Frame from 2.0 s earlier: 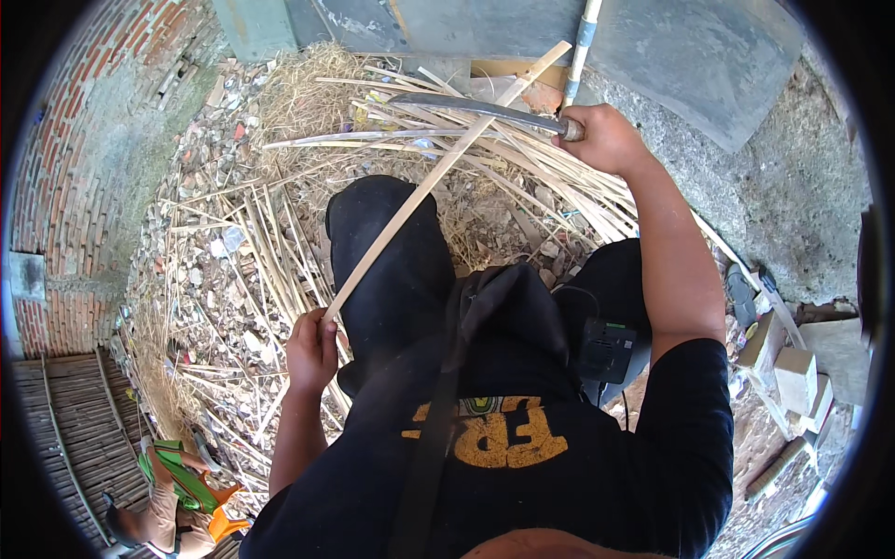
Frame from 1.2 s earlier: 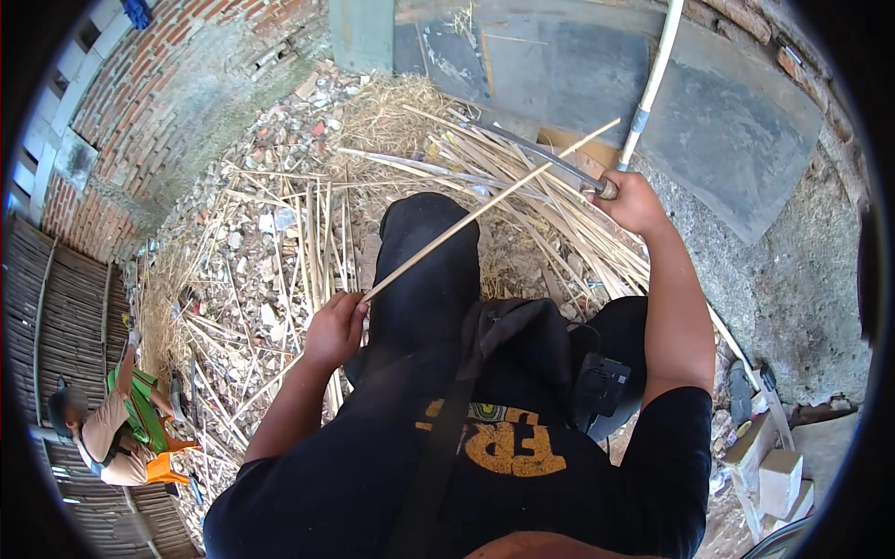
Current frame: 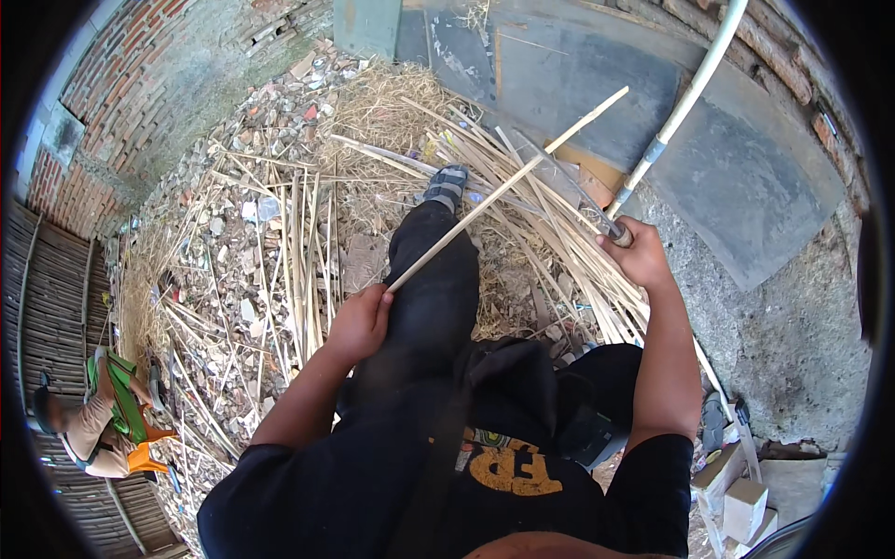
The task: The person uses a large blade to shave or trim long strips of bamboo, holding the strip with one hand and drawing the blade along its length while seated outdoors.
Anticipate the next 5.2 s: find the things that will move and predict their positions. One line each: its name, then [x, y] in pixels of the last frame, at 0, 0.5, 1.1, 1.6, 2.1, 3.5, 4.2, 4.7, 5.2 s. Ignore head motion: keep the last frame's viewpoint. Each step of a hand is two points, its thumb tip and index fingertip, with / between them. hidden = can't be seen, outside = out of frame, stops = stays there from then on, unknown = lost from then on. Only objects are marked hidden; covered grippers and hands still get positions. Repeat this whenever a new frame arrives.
long bamboo strip: [461, 225] [471, 225] [448, 230] [455, 257] [458, 258] [464, 262] [477, 251] [464, 258] [460, 252]
machete with wooden handle: [573, 183] [572, 185] [560, 186] [565, 189] [561, 196] [555, 201] [530, 208] [513, 227] [521, 206]
left hand: [388, 294]/[386, 294] [399, 289]/[394, 289] [381, 292]/[379, 293] [386, 306]/[381, 307] [391, 306]/[380, 309] [399, 307]/[383, 310] [392, 308]/[377, 315] [364, 321]/[353, 328] [361, 328]/[352, 326]
right hand: [600, 239]/[612, 234] [601, 237]/[618, 235] [600, 246]/[610, 238] [602, 246]/[613, 236] [597, 247]/[607, 233] [591, 246]/[601, 235] [581, 254]/[595, 247] [569, 263]/[586, 253] [589, 253]/[593, 243]

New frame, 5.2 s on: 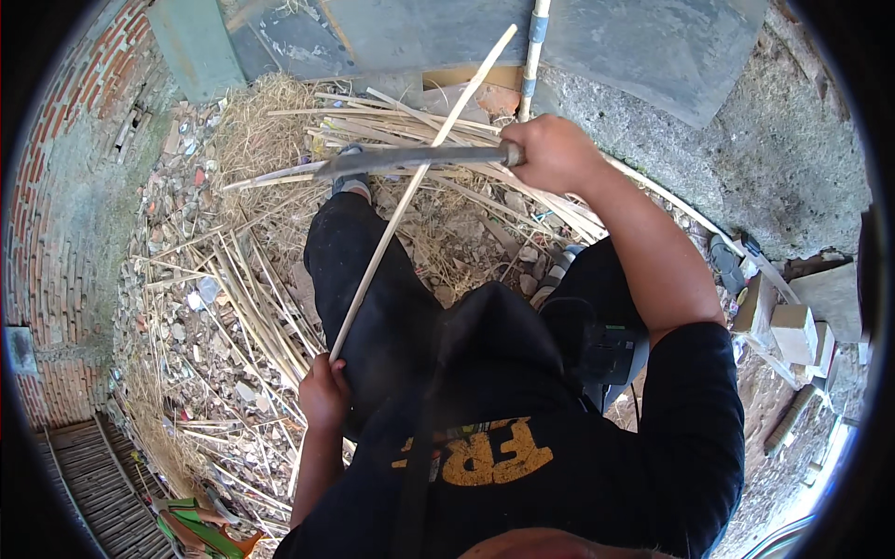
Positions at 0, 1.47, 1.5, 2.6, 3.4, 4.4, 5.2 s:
machete with wooden handle: [422, 155] [460, 101] [460, 108] [468, 108] [467, 112] [495, 77] [432, 146]
right hand: [519, 167]/[519, 154] [526, 145]/[530, 133] [527, 144]/[532, 133] [517, 143]/[519, 133] [525, 143]/[528, 133] [532, 125]/[528, 116] [518, 153]/[518, 145]

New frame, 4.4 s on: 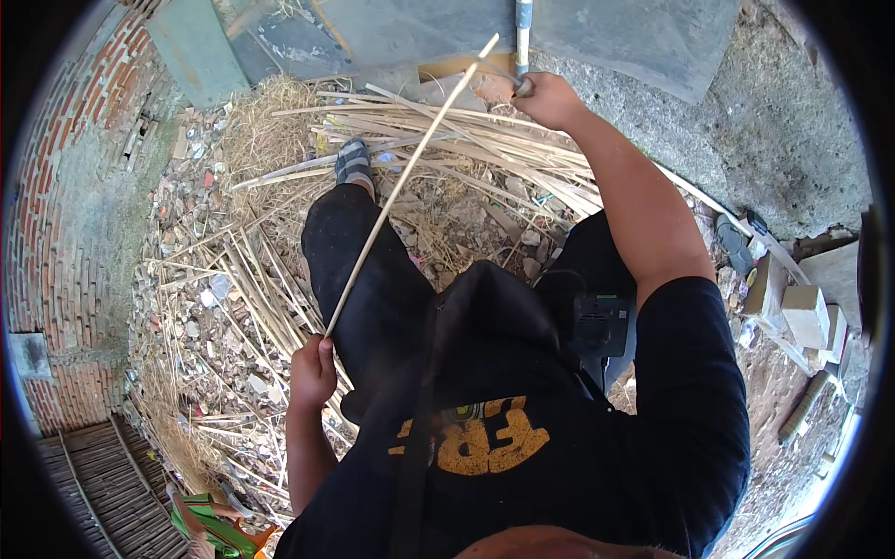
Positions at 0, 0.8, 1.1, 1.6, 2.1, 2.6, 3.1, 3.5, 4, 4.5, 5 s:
long bamboo strip: [386, 211] [386, 216] [383, 213] [386, 214] [389, 229] [383, 220] stops
machete with wooden handle: [478, 63] [422, 133] [452, 76] [417, 107] [392, 166] [404, 139] [429, 106] [404, 130] [395, 173] [403, 140] [397, 151]
left hand: [327, 337]/[326, 356] [324, 341]/[324, 362] [325, 338]/[325, 360] [336, 340]/[332, 354] [341, 343]/[336, 354] [340, 338]/[337, 349] [342, 336]/[335, 348] [344, 334]/[341, 350] [345, 341]/[343, 359] [347, 335]/[345, 353] [350, 335]/[346, 351]
right hand: [518, 106]/[514, 98] [505, 135]/[505, 127] [511, 118]/[513, 108] [500, 133]/[494, 123] [485, 162]/[480, 150] [484, 153]/[482, 141] [497, 130]/[493, 122] [486, 146]/[482, 136] [489, 161]/[480, 148] [476, 158]/[480, 148] [483, 159]/[483, 152]

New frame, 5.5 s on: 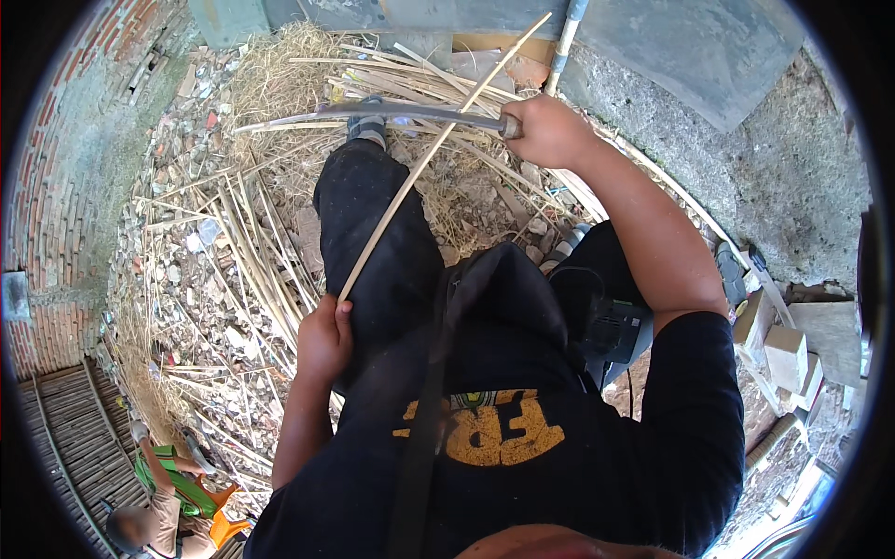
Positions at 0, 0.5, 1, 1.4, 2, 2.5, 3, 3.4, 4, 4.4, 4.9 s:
long bamboo strip: [407, 186] [412, 190] [411, 189] [413, 187] [417, 180] [416, 188] [413, 187] [396, 188] [391, 197] [404, 181] [414, 189]
machete with wooden handle: [422, 112] [414, 136] [439, 106] [437, 117] [479, 55] [477, 62] [475, 65] [472, 66] [479, 60] [428, 114] [427, 128]
left hand: [347, 300]/[337, 315] [347, 300]/[335, 316] [346, 300]/[336, 314] [344, 301]/[333, 316] [345, 297]/[335, 315] [344, 299]/[335, 315] [344, 301]/[333, 315] [335, 307]/[326, 318] [320, 334]/[313, 331] [332, 311]/[331, 319] [340, 305]/[332, 315]
right hand: [515, 141]/[517, 131] [512, 146]/[509, 132] [520, 132]/[520, 122] [529, 135]/[525, 124] [536, 111]/[541, 101] [540, 114]/[541, 102] [537, 109]/[544, 95] [540, 112]/[542, 84] [541, 109]/[544, 84] [514, 137]/[522, 122] [518, 138]/[518, 128]

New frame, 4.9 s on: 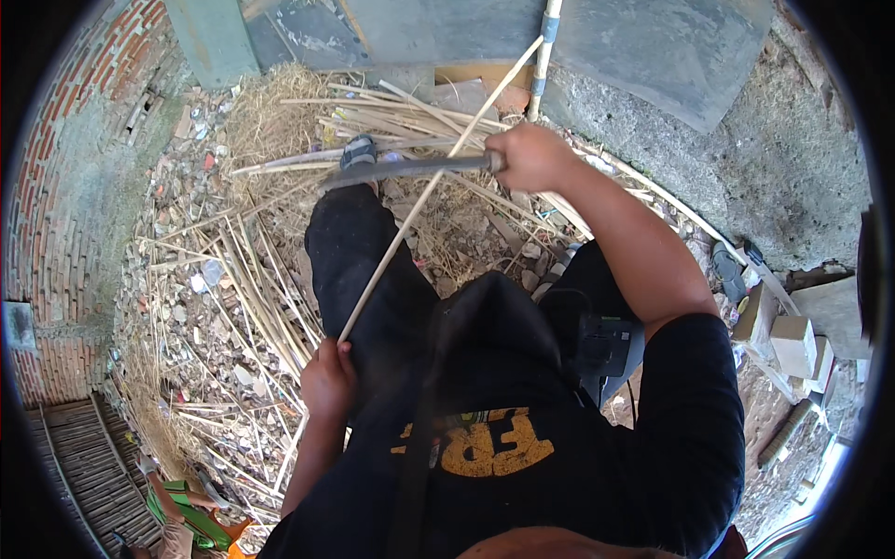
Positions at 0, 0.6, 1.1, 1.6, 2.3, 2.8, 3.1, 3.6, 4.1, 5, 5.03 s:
long bamboo strip: [407, 225] [403, 217] [402, 212] [407, 213] [414, 206] [414, 208] [414, 206] [410, 226] [410, 224] [400, 221] [401, 221]
machete with wooden handle: [415, 166] [437, 119] [409, 148] [412, 165] [424, 146] [471, 73] [471, 75] [480, 80] [485, 78] [470, 82] [471, 83]
right hand: [502, 168]/[502, 158] [503, 155]/[508, 144] [494, 166]/[495, 156] [503, 165]/[499, 152] [511, 153]/[506, 141] [531, 120]/[537, 109] [532, 120]/[539, 113] [531, 124]/[542, 115] [535, 121]/[547, 115] [530, 126]/[537, 113] [530, 126]/[537, 113]

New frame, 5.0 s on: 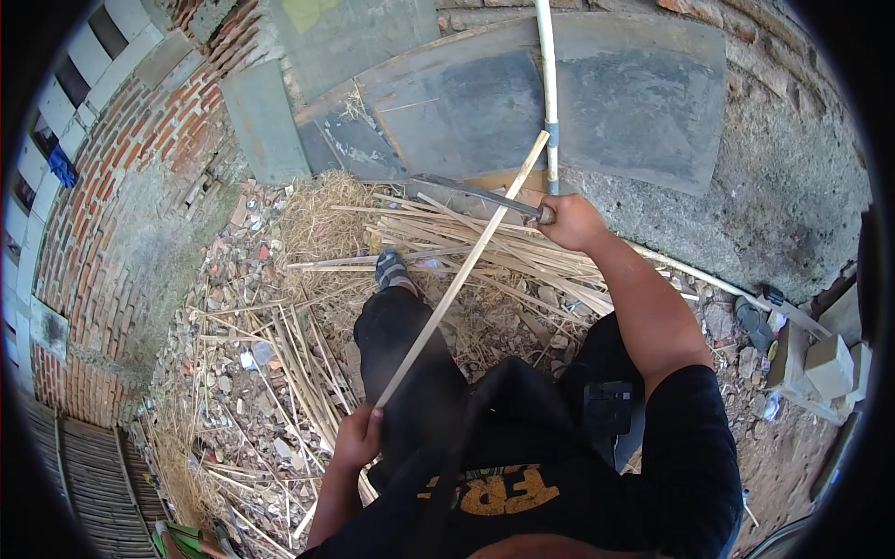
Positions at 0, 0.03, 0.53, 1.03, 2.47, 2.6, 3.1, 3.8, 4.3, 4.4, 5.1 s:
long bamboo strip: [435, 319] [435, 319] [415, 289] [412, 288] [434, 310] [433, 308] [440, 310] stops
machete with wooden handle: [487, 196] [487, 196] [456, 237] [488, 165] [438, 281] [449, 244] [444, 283] [468, 227] [467, 239] [458, 265] [463, 260]
right hand: [539, 228]/[545, 215] [539, 228]/[545, 215] [529, 240]/[526, 224] [525, 215]/[537, 203] [514, 274]/[513, 263] [514, 263]/[512, 254] [519, 282]/[516, 272] [527, 253]/[531, 243] [523, 261]/[530, 248] [520, 274]/[528, 260] [526, 273]/[536, 261]

